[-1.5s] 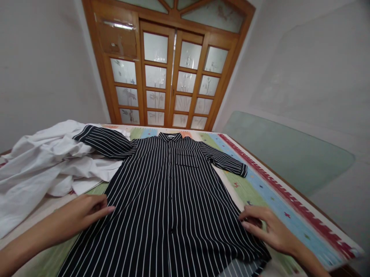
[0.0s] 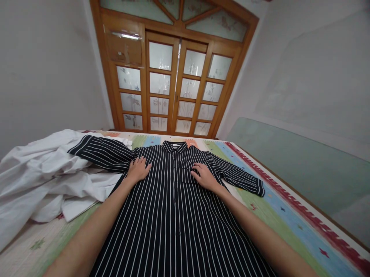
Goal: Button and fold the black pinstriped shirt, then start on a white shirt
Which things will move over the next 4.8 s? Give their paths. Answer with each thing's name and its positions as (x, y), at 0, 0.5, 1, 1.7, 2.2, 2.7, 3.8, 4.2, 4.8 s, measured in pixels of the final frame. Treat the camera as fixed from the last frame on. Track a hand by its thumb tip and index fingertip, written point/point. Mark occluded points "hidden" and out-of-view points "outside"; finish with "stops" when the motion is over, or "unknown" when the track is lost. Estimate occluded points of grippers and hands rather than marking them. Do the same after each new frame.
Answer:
black pinstriped shirt: (173, 198) (173, 192) (173, 194) (172, 195) (173, 194) (174, 192) stops
left hand: (150, 164)/(146, 160) (152, 160)/(147, 155) (154, 165)/(153, 160) (101, 141)/(83, 137) (121, 128)/(114, 120) (173, 152)/(172, 147) (164, 161)/(157, 158) (167, 160)/(161, 156) (157, 153)/(153, 149)
right hand: (193, 171)/(193, 170) (194, 164)/(198, 159) (187, 162)/(189, 158) (186, 161)/(190, 158) (186, 162)/(189, 158) (187, 162)/(189, 158) (188, 162)/(191, 157) (194, 162)/(197, 158) (195, 162)/(198, 158)

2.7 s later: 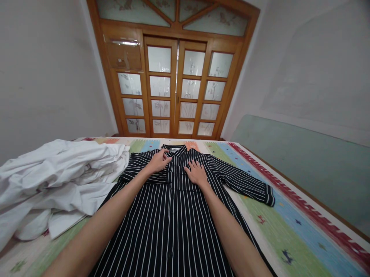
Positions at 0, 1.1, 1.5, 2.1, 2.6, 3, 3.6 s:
left hand: (169, 157)/(169, 152) (161, 167)/(155, 164) (163, 166)/(158, 162) (155, 158)/(151, 154) (162, 158)/(162, 153) (165, 155)/(161, 151) unknown
right hand: (185, 167)/(189, 162) (186, 167)/(190, 162) (194, 167)/(197, 162) (194, 167)/(198, 162) unknown

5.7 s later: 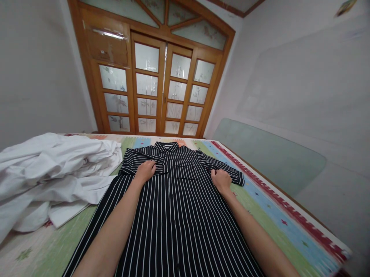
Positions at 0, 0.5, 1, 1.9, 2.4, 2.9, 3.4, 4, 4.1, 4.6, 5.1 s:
black pinstriped shirt: (168, 197) (169, 196) (169, 194) (168, 194) (168, 193) (168, 192) stops
left hand: (154, 165)/(156, 164) (163, 171)/(160, 162) (164, 170)/(160, 163) (160, 172)/(164, 163) (160, 161)/(160, 160) (162, 165)/(160, 159) (161, 164)/(159, 160) (161, 164)/(159, 160) (161, 164)/(159, 159) (161, 158)/(160, 156) (157, 152)/(158, 154)
right hand: (214, 170)/(215, 175) (226, 160)/(228, 162) (235, 154)/(235, 152) (172, 172)/(171, 164) (174, 166)/(173, 161) (176, 162)/(173, 161) (174, 157)/(170, 156) (180, 156)/(177, 153) (185, 155)/(184, 152) (183, 159)/(188, 154) (183, 159)/(187, 155)

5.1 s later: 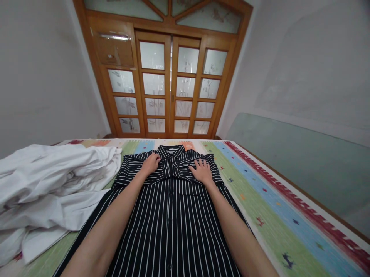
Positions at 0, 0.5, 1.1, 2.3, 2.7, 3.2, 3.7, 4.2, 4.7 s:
left hand: (159, 159)/(160, 161) (149, 160)/(150, 157) (141, 164)/(136, 159) (142, 165)/(134, 160) (154, 165)/(150, 158) (161, 160)/(157, 155) (162, 159)/(160, 154) stops
right hand: (190, 166)/(195, 160) (190, 166)/(196, 160) (199, 165)/(203, 161) (197, 165)/(208, 160) (197, 167)/(192, 160) (197, 167)/(193, 161) (192, 160)/(192, 163) (180, 160)/(183, 155) (179, 160)/(185, 156)

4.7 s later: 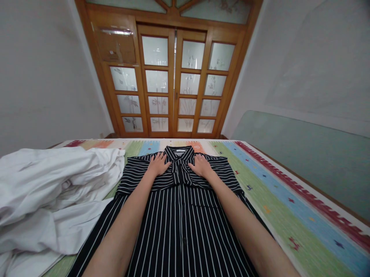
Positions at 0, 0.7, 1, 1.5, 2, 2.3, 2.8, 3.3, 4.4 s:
black pinstriped shirt: (181, 207) (181, 207) (182, 207) (181, 207) (180, 208) (180, 209) (180, 212) (181, 221) (182, 238)
left hand: (171, 161)/(166, 155) (171, 162)/(168, 155) (170, 162)/(165, 155) (171, 161)/(165, 155) (165, 160)/(163, 164) (164, 161)/(162, 165) (165, 166)/(163, 167) (168, 178)/(163, 174) (167, 199)/(163, 184)
right hand: (188, 163)/(193, 158) (186, 163)/(191, 155) (186, 163)/(190, 155) (186, 163)/(193, 155) (190, 163)/(195, 160) (190, 161)/(195, 163) (190, 166)/(195, 164) (191, 175)/(196, 169) (194, 197)/(198, 182)

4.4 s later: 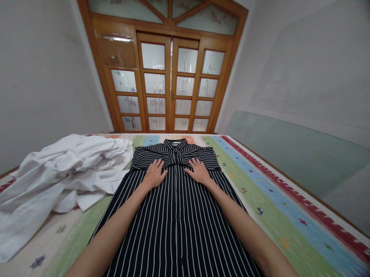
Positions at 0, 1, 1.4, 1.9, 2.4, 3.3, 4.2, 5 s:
black pinstriped shirt: (176, 195) (178, 187) (178, 188) (176, 184) (177, 181) (176, 180) (174, 180) (178, 190)
left hand: (166, 171)/(163, 163) (168, 164)/(166, 159) (168, 165)/(166, 160) (167, 166)/(165, 161) (167, 166)/(165, 161) (167, 166)/(166, 161) (166, 166)/(165, 161) (160, 176)/(160, 168)
right hand: (185, 169)/(189, 161) (187, 162)/(187, 156) (184, 166)/(185, 160) (185, 150)/(185, 153) (183, 149)/(184, 146) (180, 147)/(183, 146) unknown

